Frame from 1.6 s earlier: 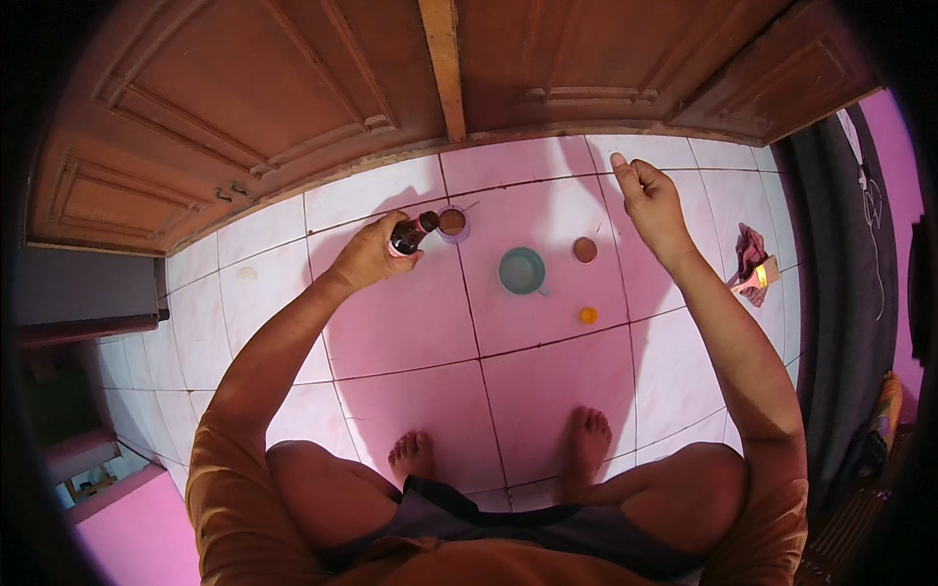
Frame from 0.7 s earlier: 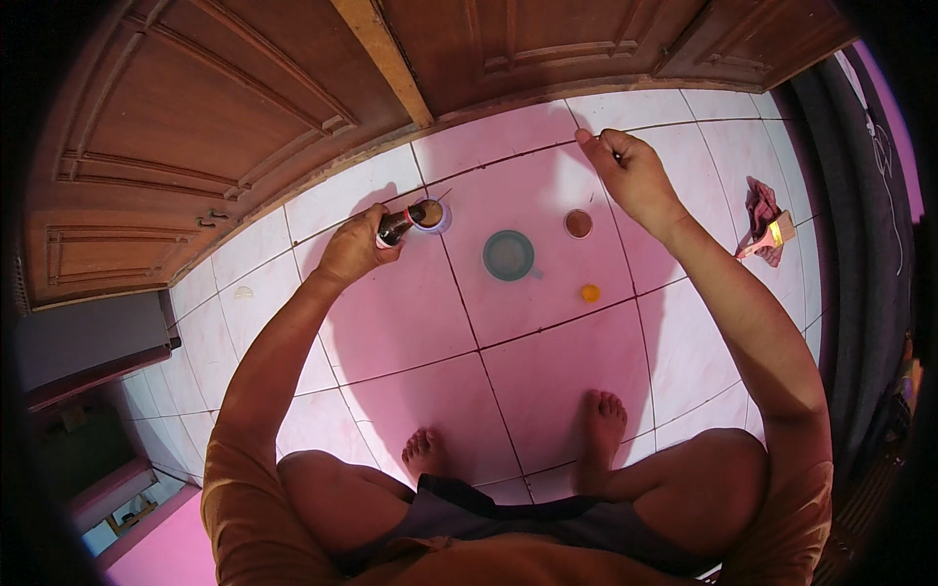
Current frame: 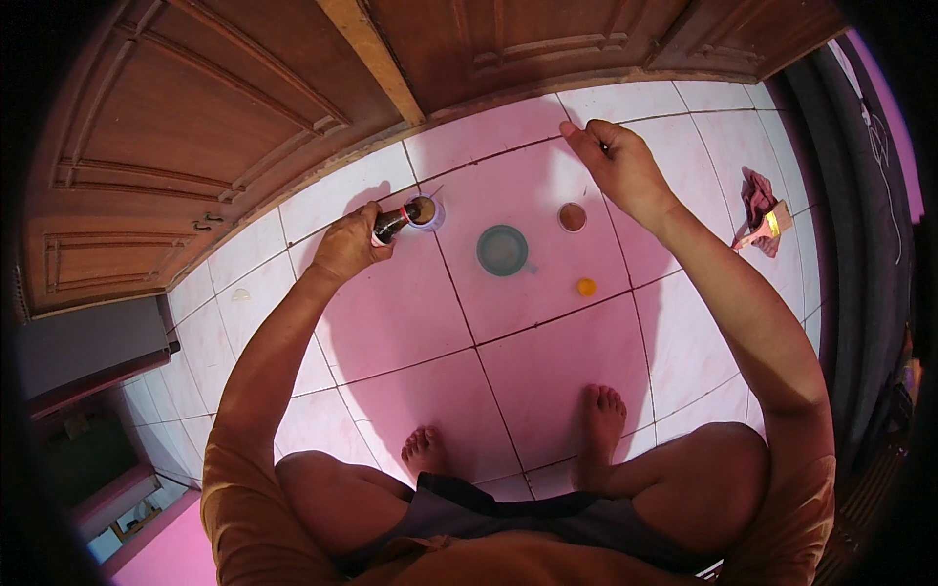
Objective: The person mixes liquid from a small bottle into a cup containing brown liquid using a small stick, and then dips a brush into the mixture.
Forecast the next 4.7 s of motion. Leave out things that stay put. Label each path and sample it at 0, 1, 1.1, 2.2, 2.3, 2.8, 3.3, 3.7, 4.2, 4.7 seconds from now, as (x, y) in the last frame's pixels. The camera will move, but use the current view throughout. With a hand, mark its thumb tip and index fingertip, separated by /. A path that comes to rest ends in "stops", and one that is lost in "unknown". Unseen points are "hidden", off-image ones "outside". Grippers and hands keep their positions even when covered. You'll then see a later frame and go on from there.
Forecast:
brown glass bottle: (390, 223) (389, 222) (390, 223) (388, 221) (388, 221) (388, 221) (389, 222) (380, 219) (357, 218) (357, 215)
left hand: (389, 242)/(376, 217) (381, 240)/(372, 216) (381, 241)/(372, 216) (379, 243)/(368, 218) (379, 243)/(368, 218) (379, 241)/(368, 217) (389, 242)/(378, 213) (398, 240)/(383, 208) (386, 228)/(370, 201) (389, 228)/(364, 196)
right hand: (565, 131)/(595, 166) (560, 132)/(589, 166) (559, 132)/(588, 166) (559, 133)/(587, 166) (559, 133)/(587, 166) (557, 135)/(587, 168) (561, 133)/(583, 166) (564, 138)/(591, 171) (592, 157)/(600, 182) (581, 166)/(589, 159)

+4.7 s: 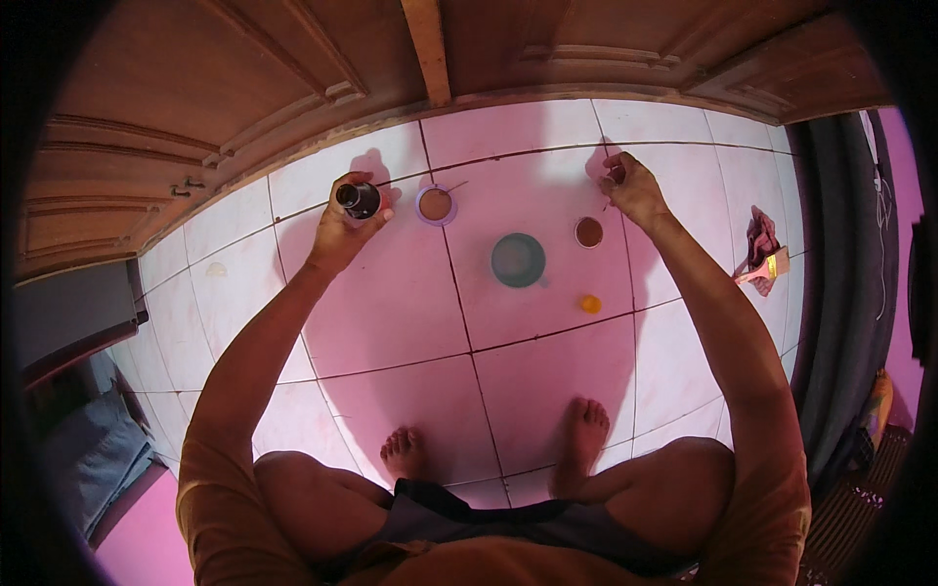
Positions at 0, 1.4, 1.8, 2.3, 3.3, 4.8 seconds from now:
small paint can: (435, 205) (436, 210) (442, 214) (460, 236) (473, 253) (477, 255)
thin stirring stick: (456, 186) (456, 186) (456, 186) (456, 186) (519, 250) hidden
left hand: (390, 215)/(365, 176) (452, 232)/(425, 192) (455, 240)/(435, 193) (468, 264)/(451, 206) (478, 281)/(466, 222) (480, 283)/(470, 220)
right hand: (600, 178)/(607, 171) (537, 196)/(538, 192) (524, 199)/(527, 187) (513, 245)/(518, 214) (546, 267)/(545, 257) (592, 252)/(587, 253)

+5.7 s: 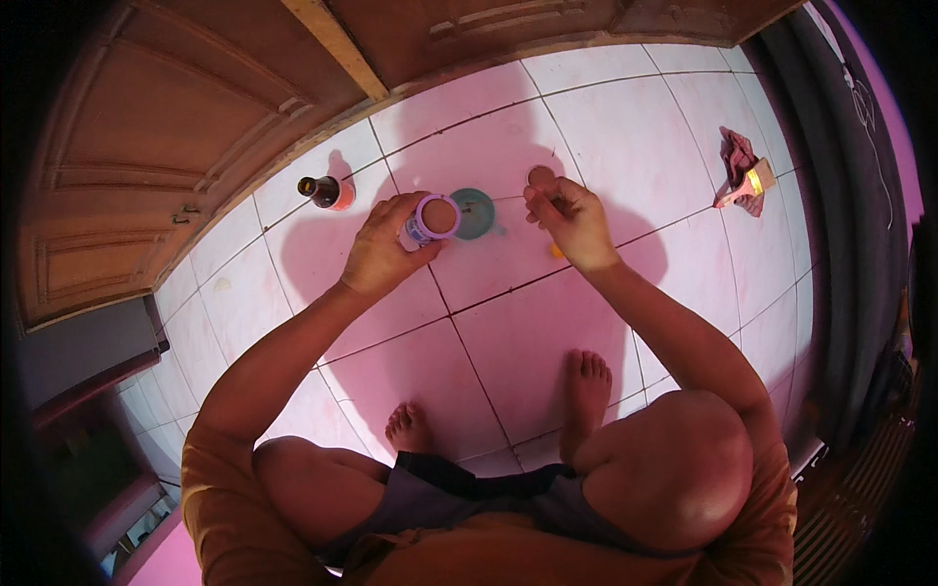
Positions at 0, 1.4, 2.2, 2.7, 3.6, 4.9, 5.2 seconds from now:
small paint can: (432, 220) (445, 219) (442, 212) (453, 211) (429, 212) (449, 211) (452, 217)
thin stirring stick: hidden (500, 197) (504, 197) (499, 198) (487, 203) (479, 217) (468, 203)
right hand: (527, 194)/(530, 199) (521, 193)/(527, 198) (527, 194)/(524, 197) (519, 193)/(519, 198) (508, 207)/(512, 204) (494, 237)/(502, 231) (487, 224)/(493, 216)

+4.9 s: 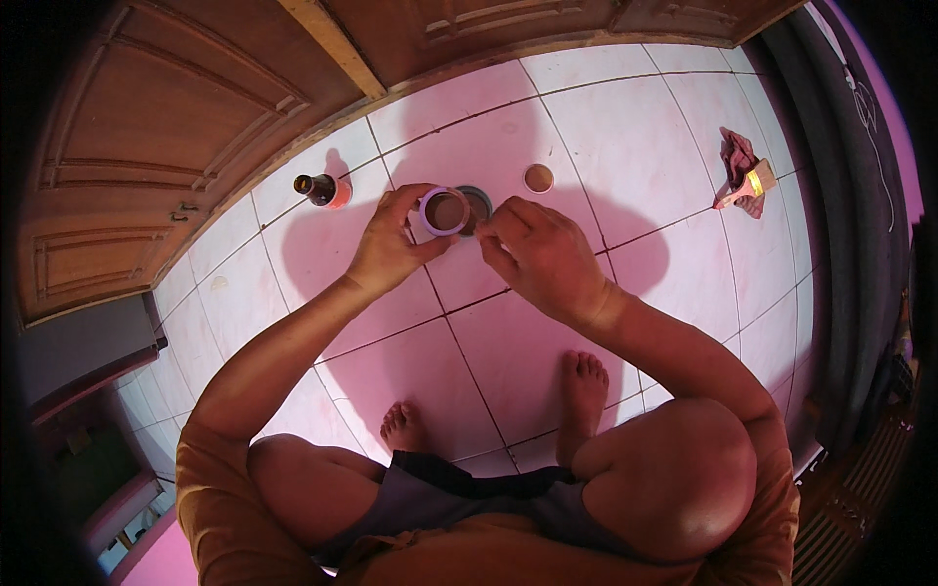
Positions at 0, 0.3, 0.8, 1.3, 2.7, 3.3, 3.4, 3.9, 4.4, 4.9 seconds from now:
small paint can: (444, 211) (447, 217) (416, 214) (398, 207) (392, 189) (389, 178) (391, 174) (421, 172) stops
pink-handled paintbrush: (752, 183) (752, 183) (752, 183) (752, 183) (503, 116) (494, 178) (513, 165) (477, 109) (481, 141) (516, 84)
thin stirring stick: (475, 217) (463, 202) (486, 216) hidden hidden hidden hidden (482, 237) stops
left hand: (450, 241)/(437, 189) (452, 248)/(443, 194) (425, 246)/(418, 188) (401, 242)/(395, 181) (398, 243)/(399, 158) (407, 225)/(399, 153) (406, 221)/(398, 150) (431, 223)/(423, 147) (432, 219)/(419, 145) (430, 212)/(416, 143)
right hand: (488, 237)/(495, 230) (481, 223)/(486, 215) (502, 215)/(508, 213) (510, 215)/(516, 201) (596, 158)/(580, 121) (585, 214)/(572, 174) (598, 205)/(586, 170) (581, 157)/(569, 104) (592, 173)/(561, 122) (619, 115)/(617, 89)

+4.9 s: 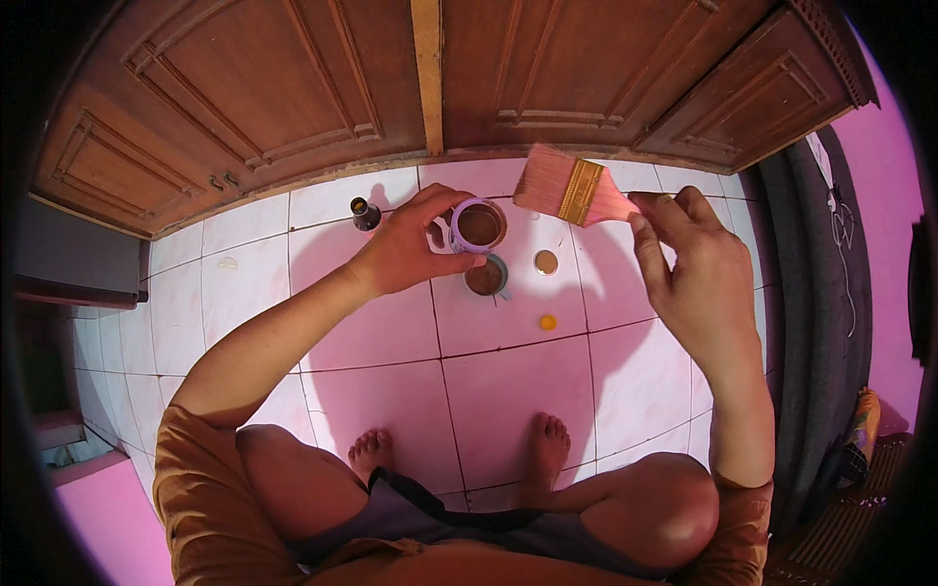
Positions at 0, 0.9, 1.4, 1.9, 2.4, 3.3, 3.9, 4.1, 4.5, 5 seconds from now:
small paint can: (478, 226) (467, 222) (457, 222) (456, 221) (476, 218) (464, 226) (416, 257) stops
pink-handled paintbrush: (577, 190) (535, 229) (579, 222) (585, 232) (534, 249) (586, 210) (622, 250) (655, 246) (736, 297) (731, 300)
left hand: (475, 264)/(479, 207) (472, 260)/(476, 204) (458, 257)/(459, 206) (438, 260)/(439, 212) (424, 265)/(433, 207) (427, 275)/(432, 221) (398, 292)/(398, 249) (389, 292)/(389, 250) (390, 291)/(387, 243) (390, 298)/(380, 243)
right hand: (638, 228)/(640, 211) (605, 255)/(599, 228) (629, 253)/(620, 247) (612, 265)/(597, 264) (558, 283)/(545, 277) (591, 255)/(580, 246) (596, 283)/(607, 290) (640, 275)/(646, 281) (714, 307)/(720, 319) (707, 318)/(721, 331)

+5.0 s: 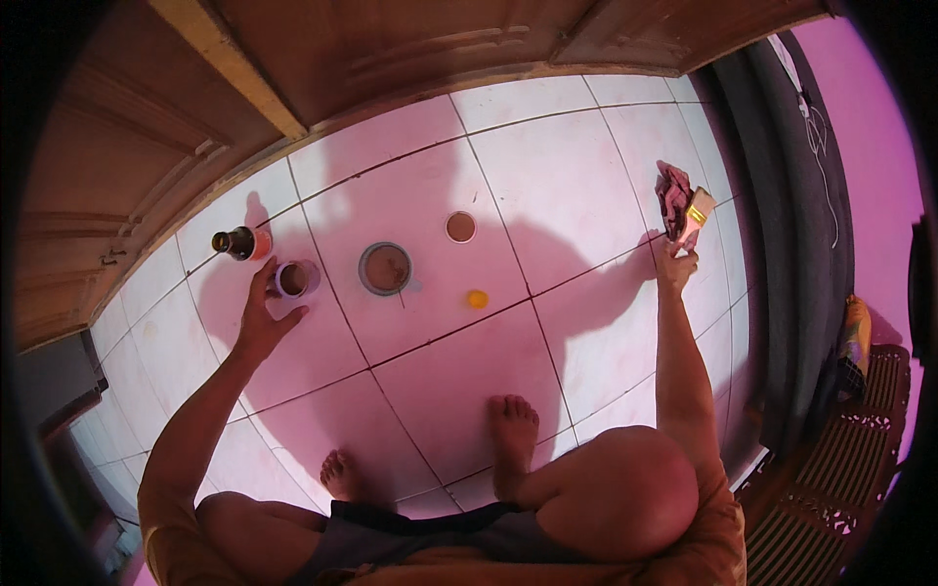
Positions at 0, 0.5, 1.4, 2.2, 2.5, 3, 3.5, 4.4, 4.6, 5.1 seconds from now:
round paint can lid: (460, 226) (460, 226) (460, 226) (453, 226) (456, 225) (455, 220) (426, 213) (272, 274) (272, 283) (276, 289)
left hand: (301, 313)/(271, 259) (273, 318)/(263, 311) (412, 166)/(419, 215) (398, 170)/(408, 209) (395, 170)/(409, 211) (396, 162)/(413, 203) (292, 267)/(283, 285) (278, 330)/(286, 326) stops
right hand: (669, 240)/(688, 250) (523, 231)/(507, 233) (480, 232)/(467, 234) (481, 230)/(466, 229) (476, 227)/(468, 227) (471, 222)/(469, 220) (463, 205)/(453, 194) (316, 261)/(314, 258) (318, 281)/(313, 279) (321, 294)/(312, 291)

